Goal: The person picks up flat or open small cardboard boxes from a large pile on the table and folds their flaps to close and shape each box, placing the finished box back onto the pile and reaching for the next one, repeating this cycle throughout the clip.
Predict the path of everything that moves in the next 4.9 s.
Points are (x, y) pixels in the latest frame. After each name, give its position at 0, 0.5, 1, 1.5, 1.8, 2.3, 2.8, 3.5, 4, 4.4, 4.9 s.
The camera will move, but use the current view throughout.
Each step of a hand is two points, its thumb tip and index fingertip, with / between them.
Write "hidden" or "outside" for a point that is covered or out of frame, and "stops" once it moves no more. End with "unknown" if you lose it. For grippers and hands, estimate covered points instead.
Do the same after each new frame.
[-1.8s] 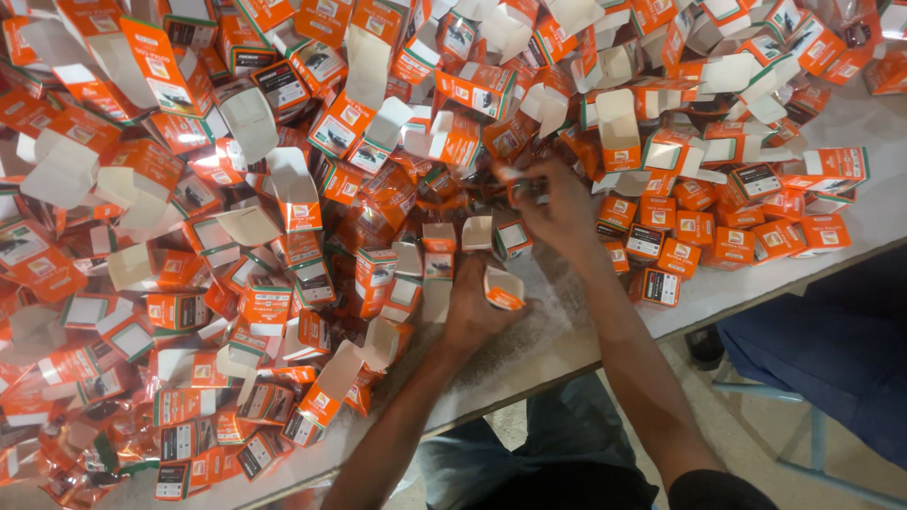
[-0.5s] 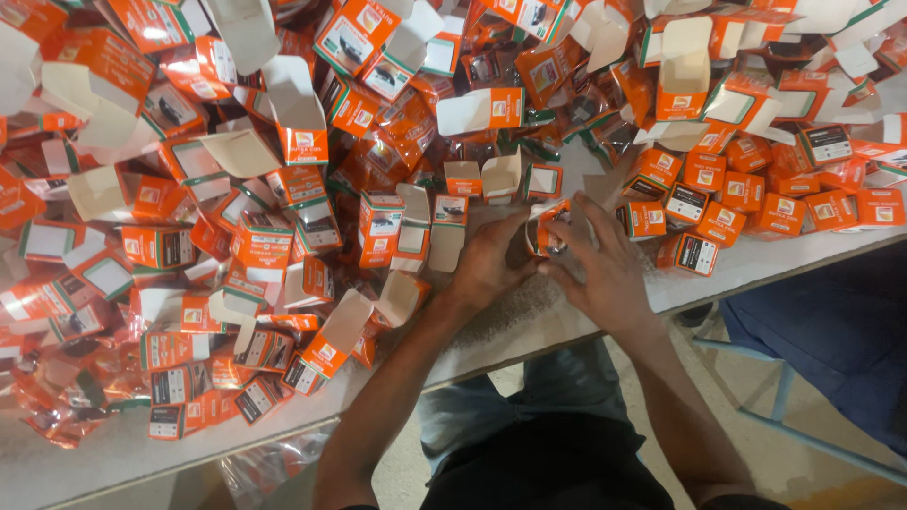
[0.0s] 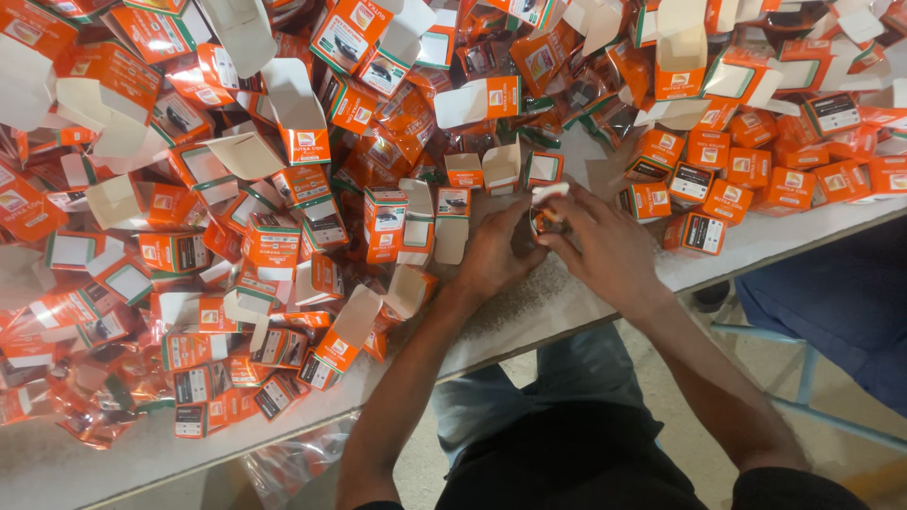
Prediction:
small orange cardboard box: (547, 214) (551, 219) (550, 219) (549, 226) (552, 234) (549, 237) (554, 240) (612, 164) stops
small orange cardboard box: (502, 167) (502, 167) (502, 167) (502, 167) (502, 167) (502, 167) (502, 167) (496, 176) (531, 235) (553, 230) (558, 234)
orange plastic parts packet: hidden hidden hidden hidden hidden hidden hidden hidden hidden (557, 119) (577, 234)
left hand: (548, 251)/(536, 195) (546, 251)/(532, 194) (539, 248)/(542, 205) (542, 253)/(547, 224) (533, 258)/(542, 238) (541, 258)/(546, 231) (542, 267)/(544, 252) (510, 210)/(502, 199) (542, 262)/(542, 215) (559, 263)/(553, 208) (566, 277)/(557, 191)
right hand: (544, 241)/(557, 204) (537, 266)/(548, 215) (556, 249)/(554, 209) (561, 253)/(556, 226) (568, 251)/(577, 245) (561, 249)/(557, 231) (564, 262)/(563, 250) (544, 167)/(546, 127) (525, 121)/(538, 62) (564, 108)/(554, 56) (605, 248)/(607, 228)

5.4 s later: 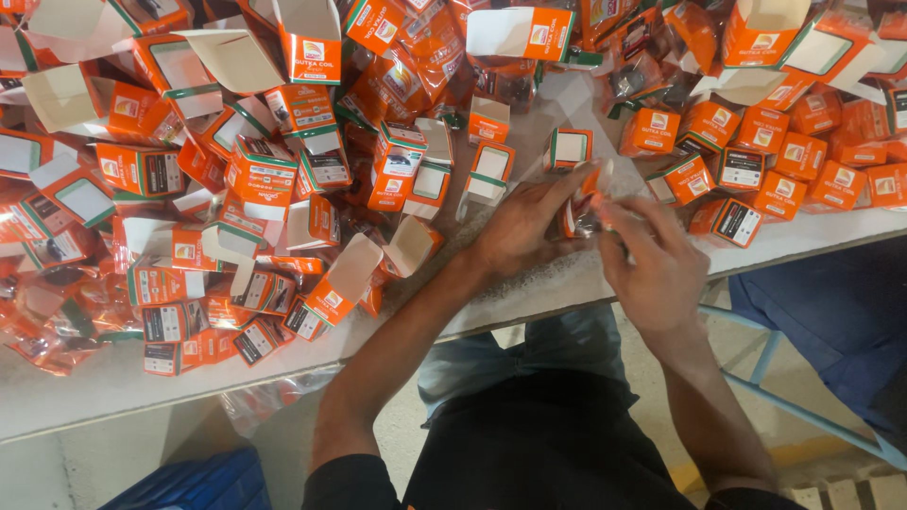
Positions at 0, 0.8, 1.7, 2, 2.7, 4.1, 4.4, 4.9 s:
small orange cardboard box: (581, 207) (585, 209) (589, 208) (589, 203) (594, 195) (592, 202) (594, 203) (657, 176)
small orange cardboard box: (570, 147) (570, 147) (570, 147) (570, 147) (570, 147) (570, 147) (570, 147) (588, 144)
left hand: (581, 255)/(596, 162) (585, 250)/(601, 161) (586, 244)/(605, 162) (583, 240)/(594, 163) (571, 227)/(591, 187) (575, 228)/(583, 210) (573, 242)/(577, 226) (588, 182)/(583, 119)
right hand: (607, 230)/(605, 205) (596, 238)/(600, 201) (591, 220)/(599, 196) (575, 253)/(601, 198) (586, 228)/(599, 192) (600, 221)/(605, 208) (598, 236)/(602, 223) (634, 219)/(641, 207)

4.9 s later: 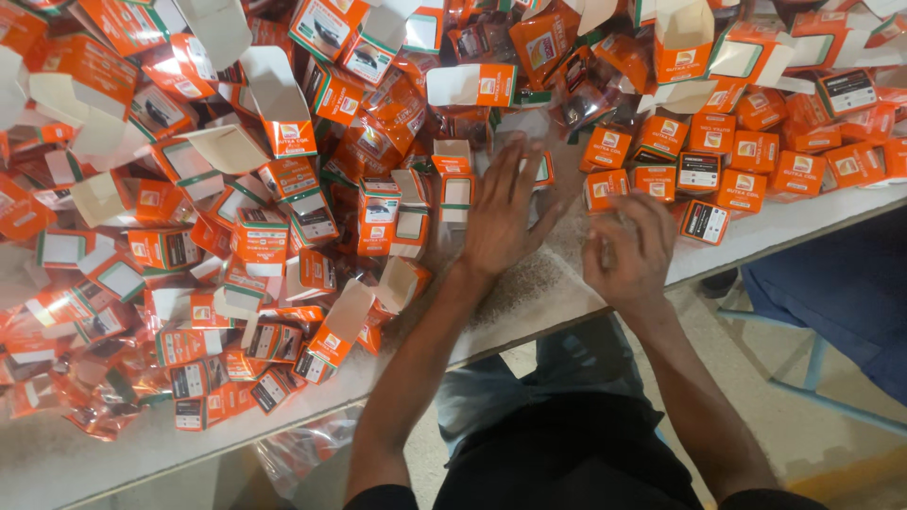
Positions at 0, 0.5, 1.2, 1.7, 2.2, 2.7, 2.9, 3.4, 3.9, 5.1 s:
small orange cardboard box: hidden hidden (496, 173) (522, 188) (532, 199) (535, 201) (536, 200) (531, 195) (530, 201) (513, 185)
small orange cardboard box: (540, 170) (568, 210) (553, 220) (554, 163) stops
orange plastic parts packet: hidden hidden hidden (601, 43) (550, 203) (521, 205) (522, 203) (525, 200) (525, 217) (512, 193)
left hand: (552, 204)/(532, 149) (528, 230)/(539, 207) (528, 199)/(499, 154) (542, 220)/(513, 172) (542, 231)/(524, 186) (542, 235)/(527, 187) (542, 239)/(524, 194) (544, 237)/(522, 189) (542, 241)/(518, 204) (519, 221)/(492, 168)
right hand: (599, 232)/(600, 219) (577, 202)/(571, 179) (528, 217)/(531, 177) (609, 59)/(625, 31) (548, 209)/(561, 196) (555, 236)/(527, 194) (558, 233)/(534, 199) (544, 236)/(537, 191) (531, 221)/(531, 207) (506, 256)/(530, 193)

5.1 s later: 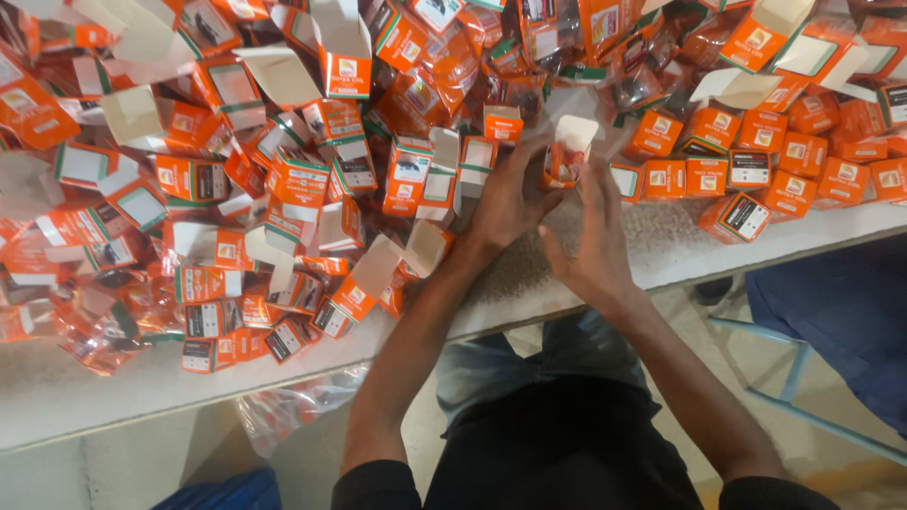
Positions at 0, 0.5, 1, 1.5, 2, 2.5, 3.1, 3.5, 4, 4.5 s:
small orange cardboard box: (568, 156) (565, 155) (566, 155) (568, 177) (572, 170) (569, 170) (857, 115) stops
small orange cardboard box: (502, 125) (502, 125) (502, 125) (502, 125) (502, 125) (502, 125) (511, 120) (576, 243) (566, 207) (593, 190)
orange plastic parts packet: hidden hidden hidden hidden hidden hidden hidden (532, 77) (676, 122) (641, 190)
left hand: (564, 196)/(547, 137) (554, 190)/(562, 153) (556, 192)/(564, 159) (555, 203)/(563, 183) (570, 188)/(568, 171) (549, 208)/(563, 191) (528, 165)/(526, 153) (591, 252)/(596, 224) (591, 226)/(560, 176) (589, 237)/(593, 187)
right hand: (550, 227)/(591, 164) (572, 194)/(570, 157) (573, 190)/(575, 161) (586, 194)/(583, 161) (586, 181)/(585, 164) (580, 199)/(586, 186) (833, 126)/(869, 108) (536, 117)/(530, 59) (664, 146)/(710, 96) (634, 219)/(656, 182)

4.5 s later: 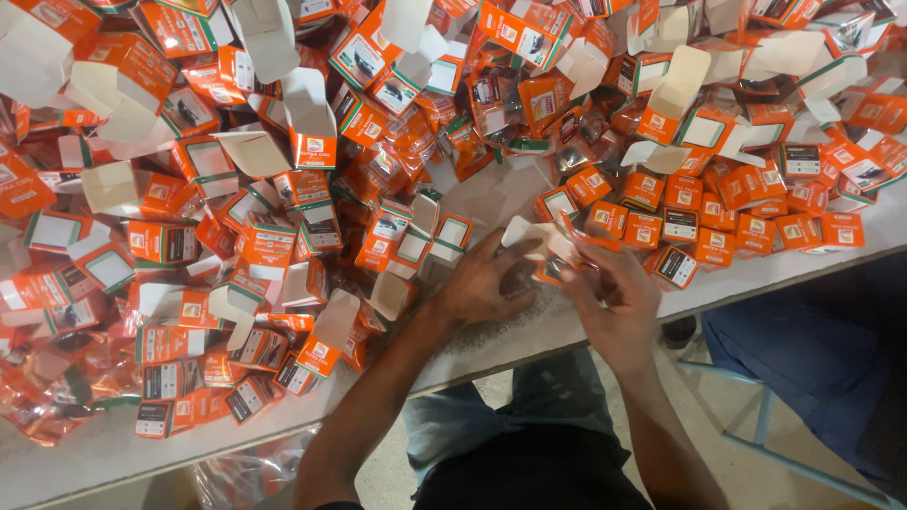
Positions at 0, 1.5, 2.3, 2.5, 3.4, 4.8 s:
orange plastic parts packet: (572, 252) (538, 268) (529, 265) (528, 263) hidden hidden
left hand: (536, 295)/(536, 249) (534, 290)/(544, 234) (533, 282)/(531, 237) (535, 281)/(515, 239) (532, 273)/(525, 238) (519, 287)/(529, 269)
right hand: (570, 278)/(584, 246) (555, 289)/(547, 259) (524, 303)/(533, 253) (527, 299)/(537, 253) (542, 277)/(544, 250) (543, 282)/(546, 272)

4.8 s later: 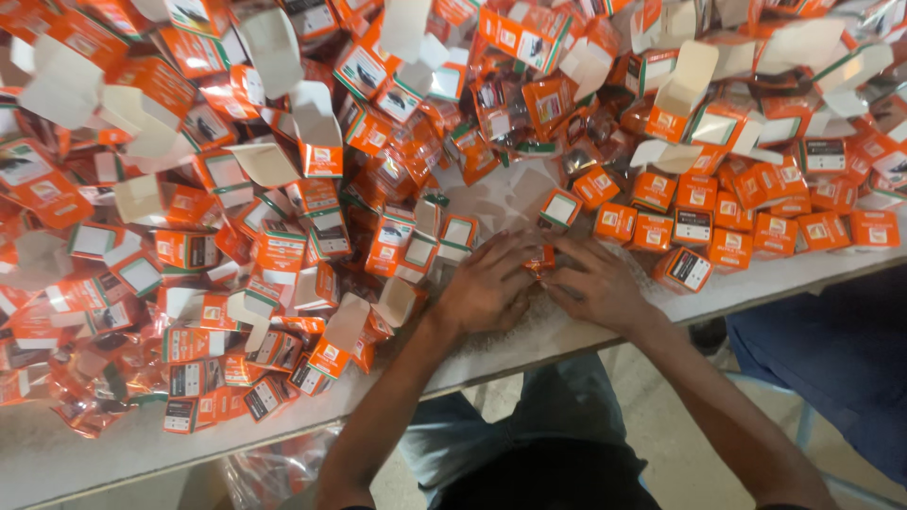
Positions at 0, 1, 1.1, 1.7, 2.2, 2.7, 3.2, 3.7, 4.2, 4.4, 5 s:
small orange cardboard box: (456, 237) (496, 239) (504, 246) (525, 264) (506, 257) (517, 267) (523, 261) stops
orange plastic parts packet: hidden (494, 118) (494, 107) (499, 125) (551, 270) (554, 285) (546, 260) (519, 261) stops
left hand: (523, 291)/(533, 273) (480, 260)/(491, 239) (485, 270)/(501, 245) (504, 280)/(518, 266) (488, 261)/(485, 242) (519, 299)/(520, 239) (520, 291)/(515, 239) (513, 289)/(511, 241) (519, 286)/(511, 239) (518, 289)/(517, 240) (521, 285)/(507, 241)
right hand: (549, 286)/(551, 276) (499, 160)/(506, 124) (486, 150)/(497, 108) (498, 157)/(492, 105) (555, 273)/(548, 223) (564, 296)/(557, 258) (547, 277)/(557, 247) (515, 279)/(533, 257) (523, 276)/(523, 252) (519, 263)/(530, 252) (500, 302)/(517, 256)

